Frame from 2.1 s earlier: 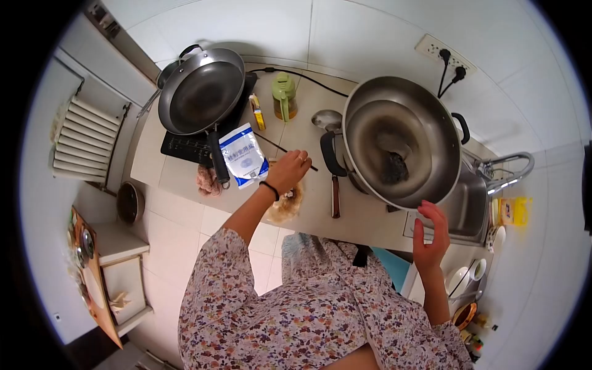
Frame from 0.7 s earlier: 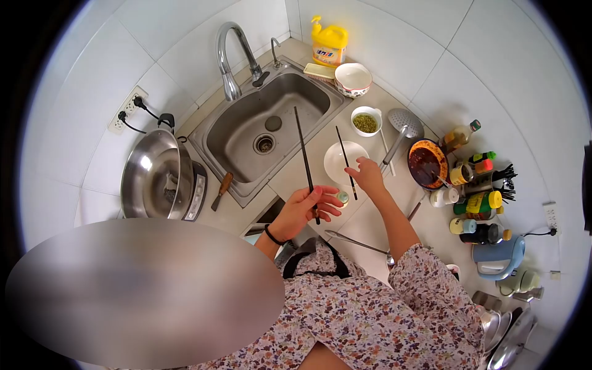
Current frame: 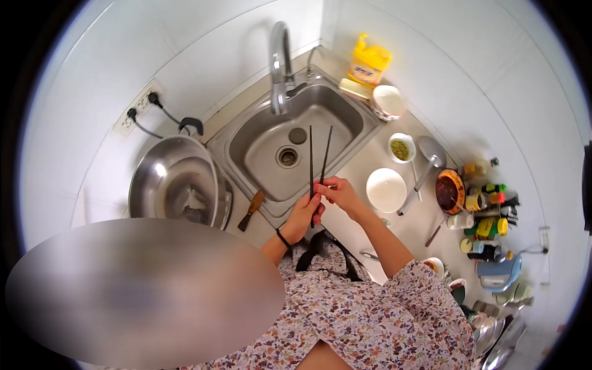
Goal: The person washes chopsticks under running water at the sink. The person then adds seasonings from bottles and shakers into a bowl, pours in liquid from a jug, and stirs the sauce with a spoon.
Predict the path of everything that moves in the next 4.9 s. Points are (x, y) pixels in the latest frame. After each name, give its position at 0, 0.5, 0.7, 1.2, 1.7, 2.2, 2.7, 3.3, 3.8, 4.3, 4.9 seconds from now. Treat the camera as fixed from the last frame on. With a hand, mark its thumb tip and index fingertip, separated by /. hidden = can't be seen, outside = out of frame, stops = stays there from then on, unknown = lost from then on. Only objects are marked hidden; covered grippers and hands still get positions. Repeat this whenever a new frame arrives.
black chopstick: (312, 176) (291, 172) (282, 169) (283, 171) (298, 168) (333, 189) (305, 173) (290, 156) (285, 143) (290, 144) (287, 152)
black chopstick: (324, 168) (275, 178) (268, 178) (277, 166) (294, 164) (338, 185) (314, 169) (300, 147) (288, 138) (291, 141) (295, 142)
chrome faucet lever: (297, 89) (297, 89) (297, 89) (297, 89) (297, 89) (297, 89) (297, 89) (305, 64) (301, 69) stops
left hand: (318, 193)/(326, 199) (290, 184)/(298, 193) (280, 186)/(289, 192) (281, 199)/(292, 202) (287, 198)/(285, 196) (308, 208)/(306, 205) (292, 197)/(293, 202) (291, 170)/(301, 175) (287, 152)/(295, 160) (290, 156)/(291, 162) (284, 175)/(288, 186)
right hand: (317, 186)/(316, 188) (284, 175)/(281, 182) (275, 177)/(272, 183) (290, 154)/(287, 155) (315, 140)/(307, 143) (382, 161)/(375, 162) (398, 180)/(401, 183) (321, 69)/(317, 55) (281, 118)/(277, 124) (290, 109)/(284, 114) (298, 66)/(301, 66)

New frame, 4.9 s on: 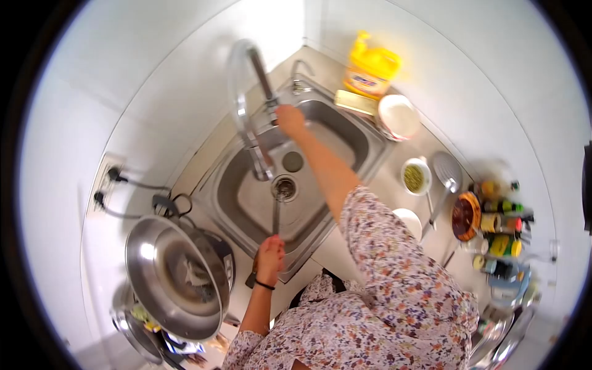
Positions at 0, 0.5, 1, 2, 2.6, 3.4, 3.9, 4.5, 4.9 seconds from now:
black chopstick: (276, 217) (281, 244) (358, 279) (440, 272) stops
black chopstick: (278, 217) (287, 248) (365, 286) (448, 291) stops
steel ladle: (401, 293) (401, 293) (401, 293) (401, 284) (415, 285) (427, 295) (436, 298) (441, 303) (444, 305)
gray dishcloth: hidden (457, 304) (457, 304) (457, 304) (457, 304) (457, 304) (457, 304) (458, 309) (453, 316)
left hand: (278, 237)/(283, 247) (274, 242)/(280, 249) (336, 303)/(339, 297) (413, 305)/(422, 298) (436, 313)/(433, 313) (449, 311)/(447, 311) (454, 317)/(448, 319) (457, 317)/(452, 318) (459, 318)/(453, 319)
right hand: (276, 115)/(279, 115) (304, 218)/(303, 203) (341, 299)/(340, 285) (422, 328)/(421, 323) (431, 327)/(430, 323) (441, 324)/(432, 324) (460, 326)/(468, 322) (448, 314)/(448, 316) (450, 312)/(451, 311)

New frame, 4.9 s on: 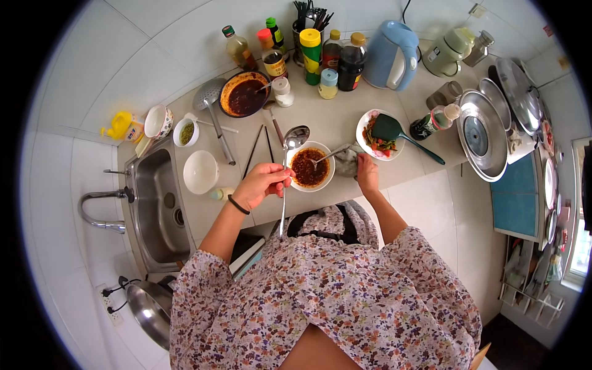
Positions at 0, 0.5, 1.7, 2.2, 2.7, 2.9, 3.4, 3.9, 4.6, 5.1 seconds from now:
steel ladle: (285, 171) (291, 175) (283, 150) outside (287, 11) stops
white bowl of chili sauce: (310, 166) (310, 166) (310, 166) (310, 166) (310, 166) (310, 166) (306, 166) (303, 141) (303, 135) (303, 136)
small metal spoon: (330, 154) (330, 154) (330, 154) (330, 154) (330, 154) (330, 154) (321, 157) (316, 148) (309, 136) (306, 128)
left hand: (289, 170)/(293, 176) (294, 176)/(298, 180) (285, 149)/(292, 156) (259, 116)/(266, 108) (245, 179)/(250, 172) (252, 185)/(255, 178) (291, 179)/(285, 169) (292, 160)/(283, 149) (293, 154)/(283, 145) (292, 153)/(283, 144)
right hand: (357, 158)/(359, 156) (345, 144)/(314, 137) (319, 170)/(315, 165) (326, 3)/(329, 7) (314, 18)/(317, 17) (335, 54)/(329, 58) (327, 153)/(326, 152) (330, 152)/(326, 149) (320, 141)/(317, 136) (323, 131)/(312, 129)

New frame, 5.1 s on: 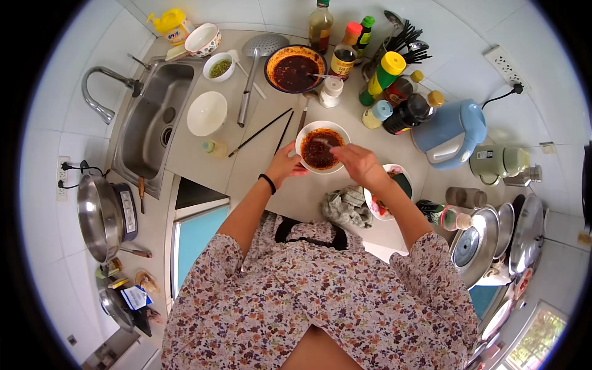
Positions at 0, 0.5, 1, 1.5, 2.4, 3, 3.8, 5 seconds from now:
gray dishcloth: (347, 207) (347, 207) (347, 207) (352, 210) (294, 199) (251, 168) (243, 161) (243, 161)
small metal spoon: (330, 146) (332, 160) (341, 159) stops
glass shaker of yellowish seasoning: (373, 117) (373, 117) (373, 117) (373, 117) (373, 117) (373, 117) (357, 145) (320, 156)
light blue shaker cap: (382, 110) (382, 110) (382, 110) (382, 110) (382, 110) (382, 110) (360, 127) (306, 138)
left hand: (302, 156)/(299, 141) (300, 157)/(297, 144) (270, 167)/(269, 158) (338, 218)/(350, 216) (291, 185)/(295, 180) (243, 153)/(238, 152) (359, 151)/(354, 102) (328, 143)/(303, 132)
right hand: (344, 160)/(335, 151) (336, 167)/(336, 164) (347, 161)/(345, 159) (355, 155)/(348, 153) (300, 177)/(290, 179) (379, 140)/(387, 129) (349, 155)/(359, 120) (310, 173)/(322, 143)

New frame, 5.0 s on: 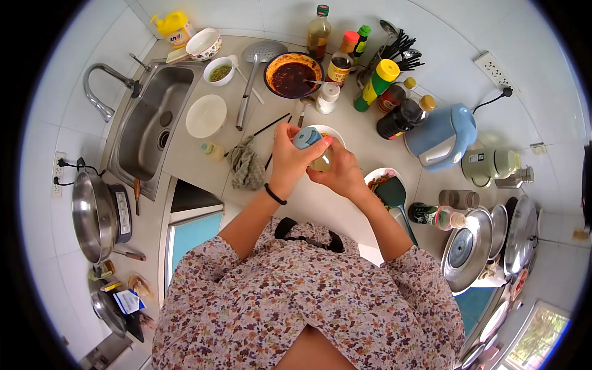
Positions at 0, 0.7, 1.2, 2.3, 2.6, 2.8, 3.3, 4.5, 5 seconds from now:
glass shaker of yellowish seasoning: (319, 157) (329, 151) (345, 144) (331, 147) (315, 150) (319, 173) (325, 177) (362, 132) (362, 132)
light blue shaker cap: (307, 139) (287, 122) (271, 134) (290, 137) (300, 134) (309, 136) (320, 131) (371, 126) (371, 126)
white shaker cap: (330, 92) (330, 92) (330, 92) (330, 92) (330, 92) (330, 92) (330, 92) (335, 96) (305, 93)
left hand: (329, 143)/(304, 133) (304, 122)/(295, 113) (279, 125)/(275, 125) (290, 127)/(295, 127) (320, 136)/(302, 120) (316, 145)/(314, 117) (335, 133)/(331, 124) (326, 104)/(337, 93) (309, 92)/(306, 90)
right hand: (309, 173)/(321, 144) (321, 164)/(332, 134) (348, 152)/(346, 130) (326, 158)/(333, 131) (309, 159)/(321, 132) (314, 170)/(301, 157) (316, 166)/(310, 150) (380, 146)/(389, 132) (323, 113)/(342, 93)

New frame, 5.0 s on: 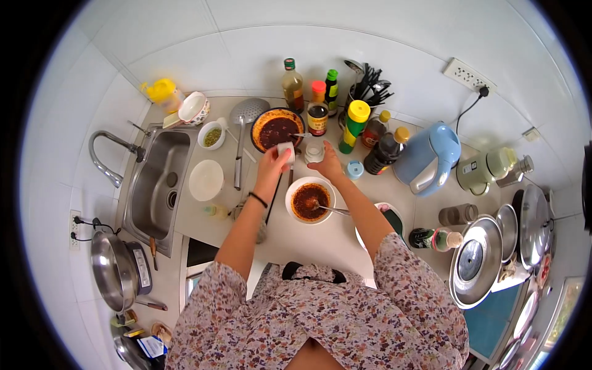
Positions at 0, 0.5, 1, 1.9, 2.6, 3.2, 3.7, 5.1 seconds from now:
glass shaker of white seasoning: (314, 154) (319, 179) (333, 193) (329, 193) (329, 194) (330, 195) (322, 198) (318, 167)
white shaker cap: (286, 153) (248, 215) (259, 220) (258, 220) (260, 221) (265, 218) (270, 215) (321, 156)
left hand: (288, 151)/(286, 148) (245, 213)/(252, 210) (258, 216)/(264, 215) stops
right hand: (310, 164)/(324, 140) (316, 189)/(315, 164) (340, 200)/(331, 181) (338, 200)/(328, 180) (337, 202)/(328, 181) (338, 204)/(330, 182) (324, 211)/(320, 184) (303, 178)/(316, 153)

